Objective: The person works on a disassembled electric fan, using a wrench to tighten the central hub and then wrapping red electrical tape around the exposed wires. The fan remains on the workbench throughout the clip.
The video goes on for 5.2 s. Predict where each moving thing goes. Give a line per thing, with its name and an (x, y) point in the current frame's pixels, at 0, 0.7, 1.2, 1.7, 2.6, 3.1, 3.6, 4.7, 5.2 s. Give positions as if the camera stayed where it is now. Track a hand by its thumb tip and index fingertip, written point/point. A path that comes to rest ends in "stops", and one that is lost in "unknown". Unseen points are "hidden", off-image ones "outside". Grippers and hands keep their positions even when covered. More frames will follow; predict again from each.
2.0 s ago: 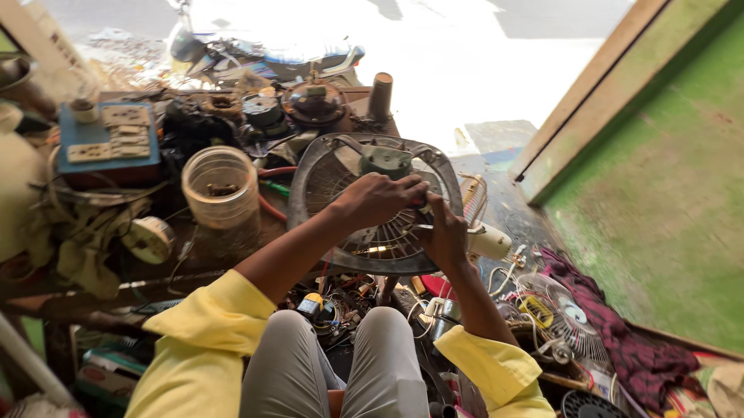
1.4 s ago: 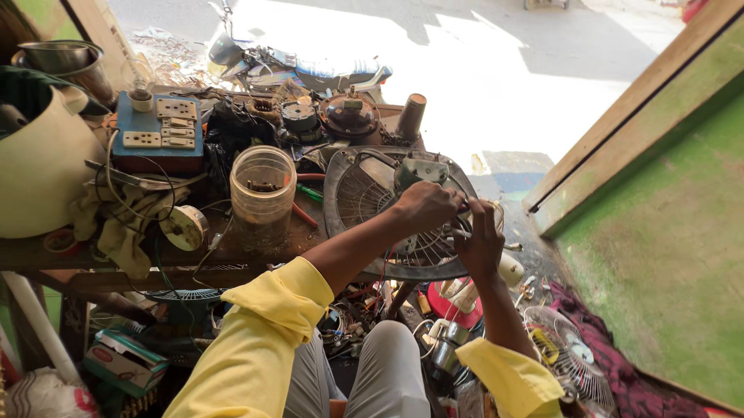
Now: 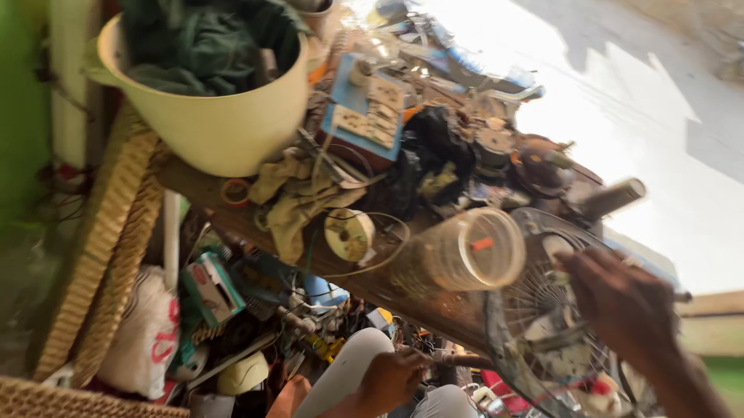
red electrical tape roll: (236, 192) (282, 178) (245, 187) outside outside outside outside outside outside
left hand: (419, 375)/(425, 367) (289, 198)/(264, 185) (253, 199)/(247, 189) outside outside outside outside outside outside
right hand: (565, 276)/(559, 262) (554, 222)/(553, 196) outside outside outside outside outside outside outside

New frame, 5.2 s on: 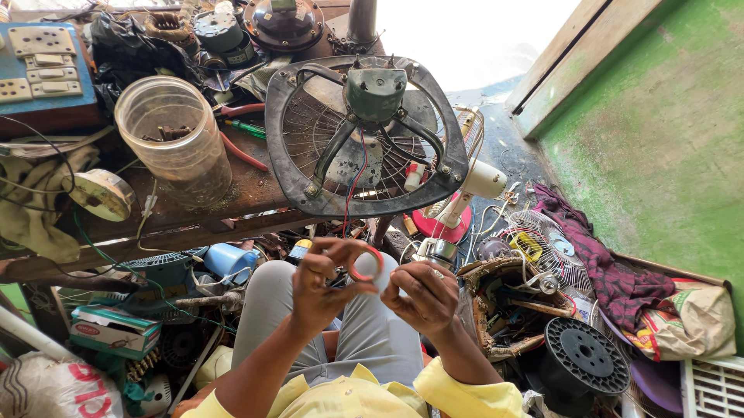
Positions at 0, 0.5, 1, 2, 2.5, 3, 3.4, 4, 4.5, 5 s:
red electrical tape roll: (365, 264) (365, 268) (369, 273) (372, 256) (430, 252) (471, 230) (454, 123) (433, 104) (441, 108) (435, 107)
small white capacitor with red tape: (414, 176) (414, 176) (414, 176) (414, 176) (414, 176) (433, 168) (445, 123) (428, 104) (428, 115) (428, 125)
left hand: (375, 289)/(329, 265) (374, 295)/(334, 268) (380, 296)/(336, 276) (386, 278)/(337, 267) (412, 234)/(409, 215) (437, 145)/(449, 139) (432, 140)/(438, 119) (414, 167)/(423, 125) (430, 140)/(433, 109) (427, 136)/(432, 102)
right hand: (387, 277)/(395, 276) (382, 273)/(388, 270) (383, 276)/(397, 273) (392, 271)/(399, 268) (431, 268)/(441, 256) (455, 245)/(474, 229) (436, 140)/(451, 123) (430, 126)/(434, 106) (438, 124)/(439, 113) (453, 123)/(438, 113)

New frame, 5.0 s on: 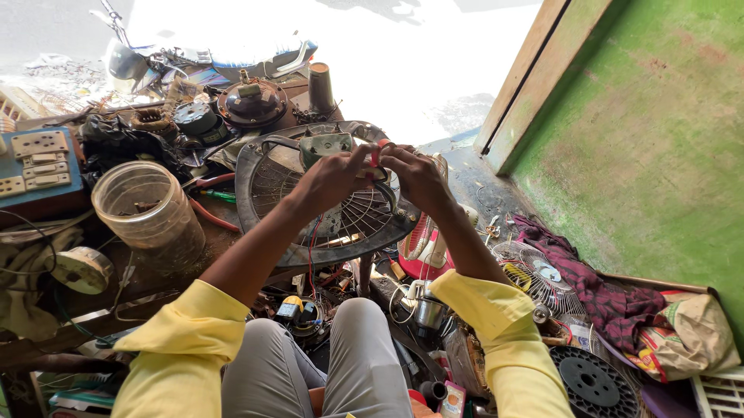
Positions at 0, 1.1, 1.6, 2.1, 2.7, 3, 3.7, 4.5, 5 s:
red electrical tape roll: (377, 154) (384, 146) (378, 169) (373, 190) hidden hidden (368, 183) stops
left hand: (375, 179)/(372, 151) (374, 175)/(378, 155) (378, 172)/(375, 159) (372, 171)/(373, 161) (374, 170)/(372, 161) (371, 170)/(372, 160) (366, 170)/(366, 164) (364, 176)/(373, 172) (361, 176)/(374, 166)
right hand: (397, 166)/(380, 159) (393, 160)/(385, 156) (391, 181)/(382, 168) (370, 203)/(371, 186) (361, 220)/(375, 205) (343, 220)/(352, 195) (372, 203)/(378, 200) (378, 155)/(383, 149) (381, 167)/(379, 163)

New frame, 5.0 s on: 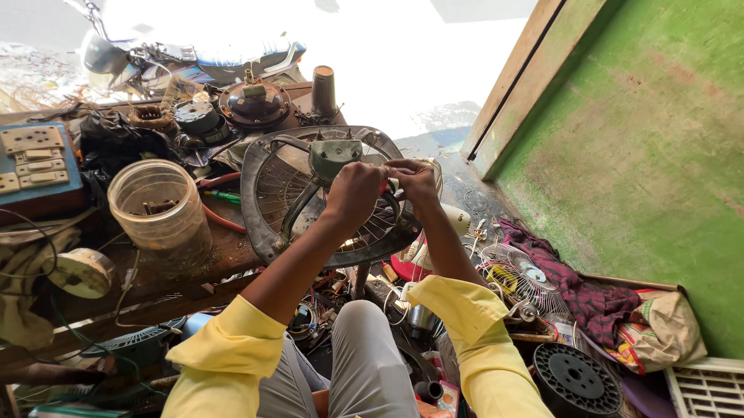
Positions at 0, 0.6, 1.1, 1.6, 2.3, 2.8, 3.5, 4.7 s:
red electrical tape roll: (384, 183) (378, 193) (382, 192) (376, 199) (375, 196) (382, 181) (382, 185) (384, 156)
small white capacitor with red tape: hidden (393, 184) (396, 185) (392, 186) (391, 186) hidden hidden (377, 183)
left hand: (372, 179)/(385, 169) (377, 182)/(380, 177) (378, 186)/(377, 178) (376, 190)/(383, 174) (376, 204)/(378, 175) (363, 185)/(380, 173) (371, 192)/(378, 173) (370, 185)/(371, 173)
right hand: (388, 170)/(387, 166) (392, 192)/(382, 190) (369, 214)/(375, 203) (373, 214)/(378, 195) (377, 205)/(377, 195) (374, 223)/(384, 217) (353, 215)/(367, 203) (384, 149)/(399, 152)

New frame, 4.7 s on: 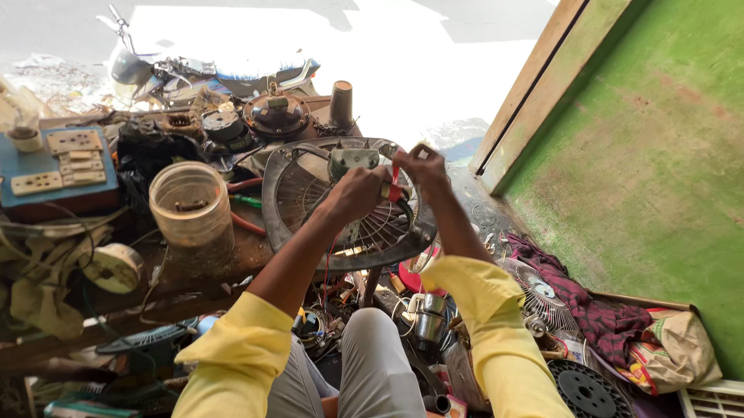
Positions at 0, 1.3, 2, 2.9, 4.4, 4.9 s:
red electrical tape roll: (396, 166) (388, 200) (393, 192) (396, 195) (369, 210) (404, 160)
left hand: (383, 193)/(384, 181) (378, 208)/(383, 179) (374, 205)/(384, 178) (375, 199)/(384, 181) (372, 214)/(368, 207) (402, 174)/(399, 161)
right hand: (396, 159)/(411, 162) (382, 222)/(406, 193) (368, 222)/(373, 210) (400, 191)/(398, 187) (395, 195)/(392, 189) (392, 202)/(391, 192)

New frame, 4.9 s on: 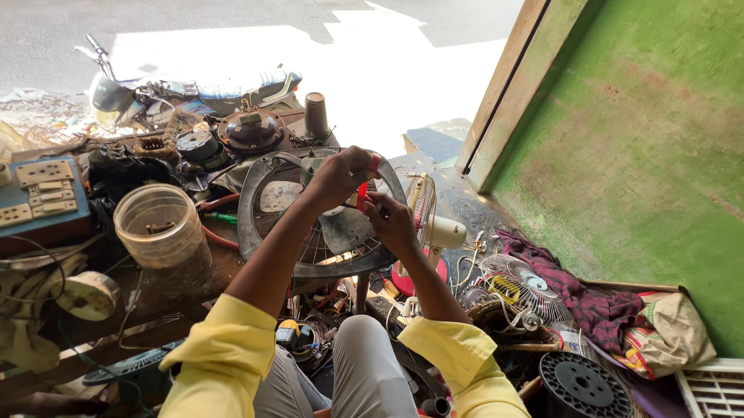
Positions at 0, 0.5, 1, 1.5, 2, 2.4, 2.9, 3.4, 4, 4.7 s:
red electrical tape roll: (373, 163) hidden hidden hidden (343, 215) (345, 210) (362, 173) hidden hidden (353, 197)
left hand: (372, 176)/(369, 164) (374, 174)/(368, 179) (369, 168)/(369, 151) (340, 189)/(339, 185) (357, 213)/(351, 202) (354, 219)/(348, 212) (364, 181)/(365, 171) (377, 178)/(374, 173) (343, 188)/(338, 183) (357, 205)/(350, 187)
right hand: (366, 204)/(364, 195) (371, 206)/(371, 182) (349, 207)/(365, 183) (357, 204)/(364, 176) (357, 215)/(360, 192) (358, 220)/(362, 188) (354, 216)/(362, 186) (362, 211)/(363, 187) (354, 205)/(365, 184) (360, 206)/(367, 181)

